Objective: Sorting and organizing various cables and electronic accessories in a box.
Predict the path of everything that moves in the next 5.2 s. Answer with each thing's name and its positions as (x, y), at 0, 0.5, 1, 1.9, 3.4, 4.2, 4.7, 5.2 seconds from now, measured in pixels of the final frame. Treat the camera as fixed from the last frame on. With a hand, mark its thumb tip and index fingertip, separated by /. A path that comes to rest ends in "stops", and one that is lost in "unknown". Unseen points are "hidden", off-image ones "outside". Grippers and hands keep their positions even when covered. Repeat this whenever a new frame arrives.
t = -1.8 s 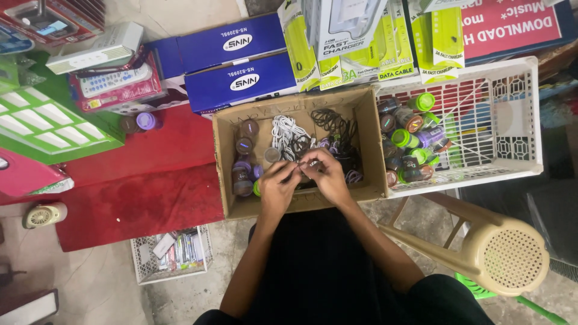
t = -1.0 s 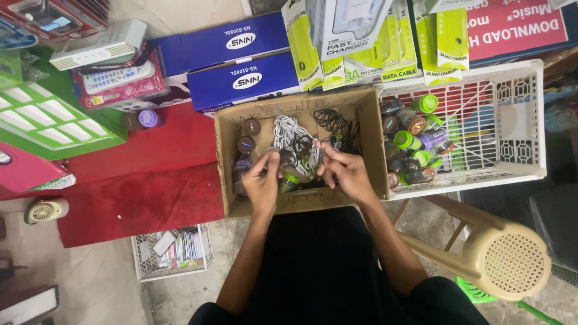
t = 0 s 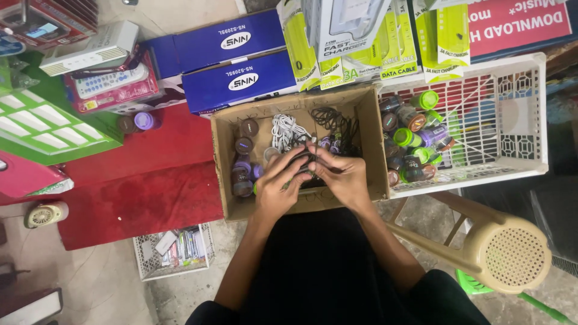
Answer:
black coiled USB cable: (303, 160) (303, 159) (301, 163) (301, 168) (278, 148) (300, 163) (303, 160) (307, 175)
left hand: (310, 174)/(305, 156) (293, 160)/(299, 151) (292, 158)/(297, 152) (301, 174)/(302, 158) (264, 150)/(270, 138) (290, 170)/(291, 157) (308, 176)/(295, 153) (312, 181)/(308, 165)
right hand: (314, 163)/(316, 143) (311, 163)/(312, 150) (306, 173)/(306, 148) (306, 176)/(308, 154) (296, 178)/(297, 162) (311, 165)/(307, 150) (315, 168)/(320, 162) (317, 176)/(319, 170)

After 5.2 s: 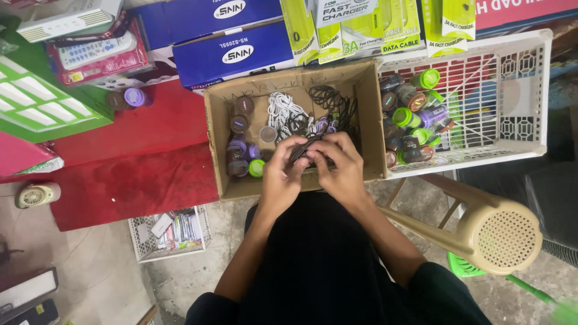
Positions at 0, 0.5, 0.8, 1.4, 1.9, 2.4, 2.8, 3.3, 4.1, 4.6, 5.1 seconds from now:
black coiled USB cable: (302, 150) (299, 146) (304, 154) (318, 136) (299, 137) (246, 143) (241, 151) (256, 142) hidden hidden hidden
small clear plastic jar: (267, 135) (267, 135) (267, 135) (274, 140) (281, 145) (243, 146) (241, 153) (255, 145) (298, 144) (324, 140) (350, 149)
round brown jar lid: hidden hidden hidden hidden hidden hidden hidden (273, 134) (297, 138) (325, 129) (349, 140)
left hand: (308, 157)/(303, 140) (296, 151)/(295, 138) (296, 157)/(298, 144) (272, 148)/(270, 119) (287, 154)/(281, 127) (255, 153)/(238, 132) (252, 159)/(232, 142) (265, 153)/(251, 131) (289, 135)/(295, 124) (314, 118)/(325, 116) (345, 132)/(351, 128)
right hand: (312, 151)/(314, 144) (307, 158)/(310, 156) (306, 165)/(311, 132) (318, 144)/(324, 126) (305, 143)/(310, 125) (267, 133)/(266, 118) (266, 158)/(269, 156) (274, 143)/(283, 135) (314, 140)/(312, 119) (317, 154)/(330, 121) (348, 156)/(361, 133)

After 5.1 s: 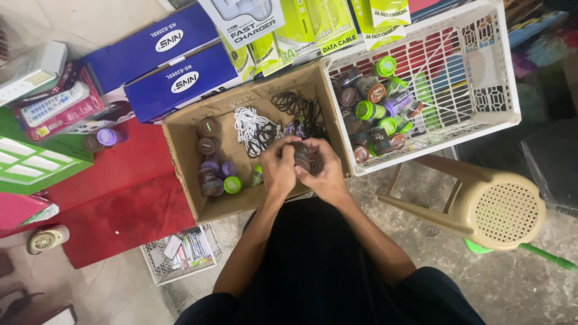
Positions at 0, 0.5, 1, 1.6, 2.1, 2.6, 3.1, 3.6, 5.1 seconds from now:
small clear plastic jar: (301, 159) (364, 97) (346, 83) (339, 82) stops
round brown jar lid: (299, 151) (365, 90) (345, 78) (339, 84) stops
small clear plastic jar: (209, 129) (209, 129) (209, 129) (209, 129) (200, 131) (218, 163) (232, 185) (220, 186) (213, 146)
round brown jar lid: (208, 126) (208, 126) (208, 126) (208, 126) (201, 128) (227, 157) (241, 181) (230, 178) (258, 114)
left hand: (289, 145)/(296, 139) (295, 149)/(295, 138) (303, 169)/(305, 162) (233, 167)/(236, 162) (200, 173)/(202, 165) (202, 146)/(206, 138) (229, 170)/(233, 161) (216, 167)/(224, 170) (221, 144)/(217, 141)
right hand: (296, 168)/(304, 143) (364, 102)/(381, 78) (343, 87)/(352, 70) (269, 116)/(261, 106) (215, 132)/(184, 121) (205, 179)/(208, 149) (226, 201)/(236, 183) (224, 199)/(229, 185) (260, 135)/(259, 126)

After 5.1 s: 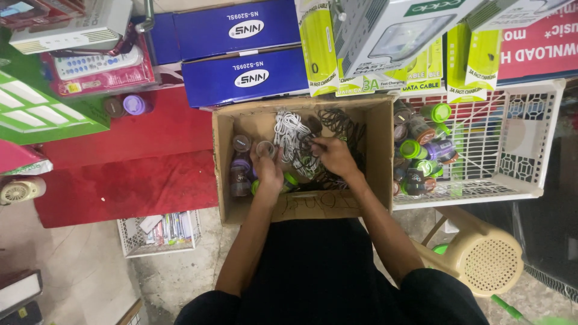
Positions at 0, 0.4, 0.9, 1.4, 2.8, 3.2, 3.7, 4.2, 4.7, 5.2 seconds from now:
dark brown flat USB cable: (315, 147) (326, 145) (329, 153) (331, 166) (317, 174) (308, 174) (328, 178) (307, 170) (337, 178) (314, 159)
left hand: (263, 146)/(257, 141) (276, 156)/(267, 152) (303, 176)/(317, 167) (310, 174)/(319, 172) (311, 179)/(325, 169) (296, 157)/(300, 142) (322, 185)/(334, 184) (298, 155)/(299, 138) (330, 188)/(342, 187) (305, 169)/(310, 161)
right hand: (313, 149)/(312, 139) (336, 145)/(333, 139) (345, 145)/(340, 137) (353, 155)/(354, 152) (328, 181)/(326, 162) (325, 205)/(321, 188) (335, 178)/(331, 164) (325, 203)/(318, 185) (352, 169)/(353, 162) (329, 180)/(334, 166)

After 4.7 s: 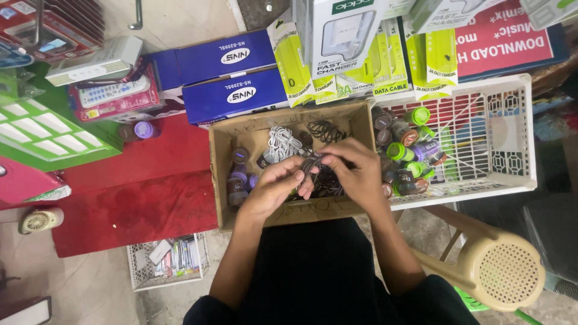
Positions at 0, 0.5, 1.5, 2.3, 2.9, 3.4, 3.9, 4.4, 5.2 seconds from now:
dark brown flat USB cable: (310, 165) (290, 151) (310, 181) (295, 160) (308, 163) (309, 161) (307, 163) (309, 163) (304, 167)
left hand: (304, 174)/(315, 174) (279, 157)/(284, 150) (302, 191)/(315, 192) (299, 162)/(294, 156) (305, 174)/(313, 168) (311, 171)/(308, 162) (301, 171)/(310, 166) (303, 173)/(311, 168) (302, 177)/(309, 165)
right hand: (323, 157)/(323, 150) (307, 172)/(312, 159) (342, 159)/(336, 151) (316, 192)/(311, 172) (319, 183)/(314, 154) (321, 187)/(308, 186) (340, 157)/(335, 139) (326, 162)/(325, 150) (315, 162)/(309, 147)

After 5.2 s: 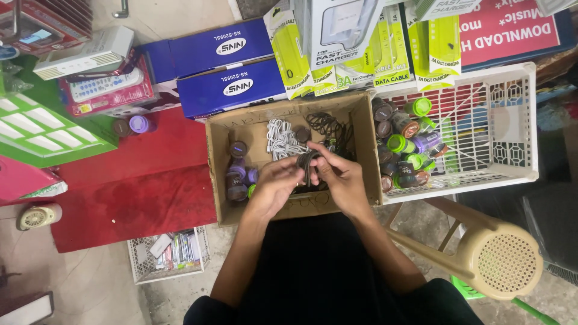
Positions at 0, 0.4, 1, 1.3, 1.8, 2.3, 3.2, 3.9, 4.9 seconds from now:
left hand: (305, 175)/(312, 162) (306, 175)/(313, 164) (305, 174)/(305, 165) (308, 170)/(308, 158) (305, 169)/(305, 149) (302, 168)/(298, 145) (303, 170)/(295, 144) (303, 176)/(299, 151) (304, 182)/(300, 162)
right hand: (318, 159)/(312, 144) (319, 162)/(314, 153) (313, 173)/(309, 147) (319, 164)/(316, 147) (311, 165)/(314, 147) (312, 165)/(312, 148) (304, 177)/(295, 159) (311, 172)/(307, 161) (316, 175)/(309, 159)

